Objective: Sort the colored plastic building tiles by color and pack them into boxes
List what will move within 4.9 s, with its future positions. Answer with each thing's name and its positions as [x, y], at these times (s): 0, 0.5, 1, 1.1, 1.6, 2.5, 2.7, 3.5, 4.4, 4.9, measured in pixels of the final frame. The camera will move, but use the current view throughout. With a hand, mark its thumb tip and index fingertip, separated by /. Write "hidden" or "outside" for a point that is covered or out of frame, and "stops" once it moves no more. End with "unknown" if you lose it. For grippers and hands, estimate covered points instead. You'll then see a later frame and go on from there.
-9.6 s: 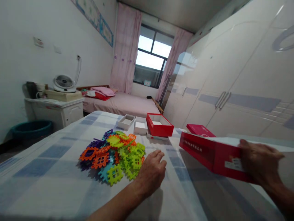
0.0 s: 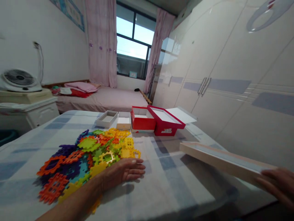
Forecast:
shallow beige box tray: hidden [203, 136] [196, 134] stops
pile of multicolored plastic tiles: [92, 160] [94, 155] [94, 155] [94, 155] [94, 155] [96, 155] [94, 154] [101, 158] [112, 156] [115, 154]

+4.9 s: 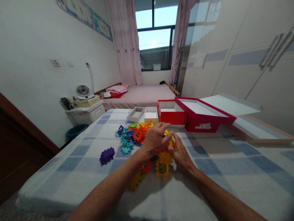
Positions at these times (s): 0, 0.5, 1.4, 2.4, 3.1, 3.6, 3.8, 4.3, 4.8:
pile of multicolored plastic tiles: [145, 149] [146, 150] [150, 155] [151, 157] [152, 159] [152, 159] [153, 158] [156, 160] [157, 156]
purple plastic tile clump: [107, 156] [107, 156] [107, 156] [107, 156] [107, 156] [109, 153] [113, 152] hidden hidden
left hand: [170, 130]/[169, 124] [147, 121]/[144, 126] [165, 137]/[167, 132] [137, 128]/[137, 125] [174, 140]/[180, 132] [114, 147]/[107, 141] [118, 148]/[111, 142] [141, 134]/[139, 130] [170, 210]/[182, 195]
right hand: [167, 144]/[170, 132] [166, 145]/[169, 132] [172, 140]/[178, 129] [171, 142]/[174, 131] [178, 137]/[177, 130] [177, 137]/[177, 129] [174, 138]/[176, 130] [175, 139]/[177, 130] [177, 138]/[177, 130]

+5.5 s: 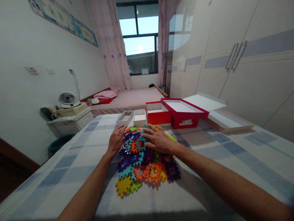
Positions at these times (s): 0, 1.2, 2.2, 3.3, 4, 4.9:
small bunch of purple tiles: [172, 170] [172, 170] [172, 170] [172, 170] [175, 179] [213, 139]
left hand: [124, 128]/[128, 127] [128, 132]/[132, 130] [127, 132]/[132, 134] stops
right hand: [145, 144]/[141, 136] [173, 132]/[171, 133] [169, 150]/[169, 148] [171, 150]/[170, 147] [179, 182]/[175, 172] [212, 140]/[214, 132]

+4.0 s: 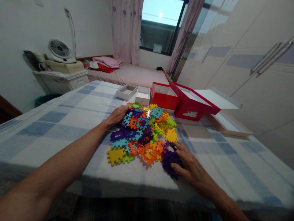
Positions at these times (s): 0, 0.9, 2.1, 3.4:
small bunch of purple tiles: [171, 162] [215, 136] [209, 136] [209, 136]
purple plastic tile: [146, 136] [146, 136] [159, 134] [147, 121]
right hand: [172, 164]/[169, 155] [213, 136]/[216, 130] [158, 133]/[159, 133] [148, 122]/[145, 121]

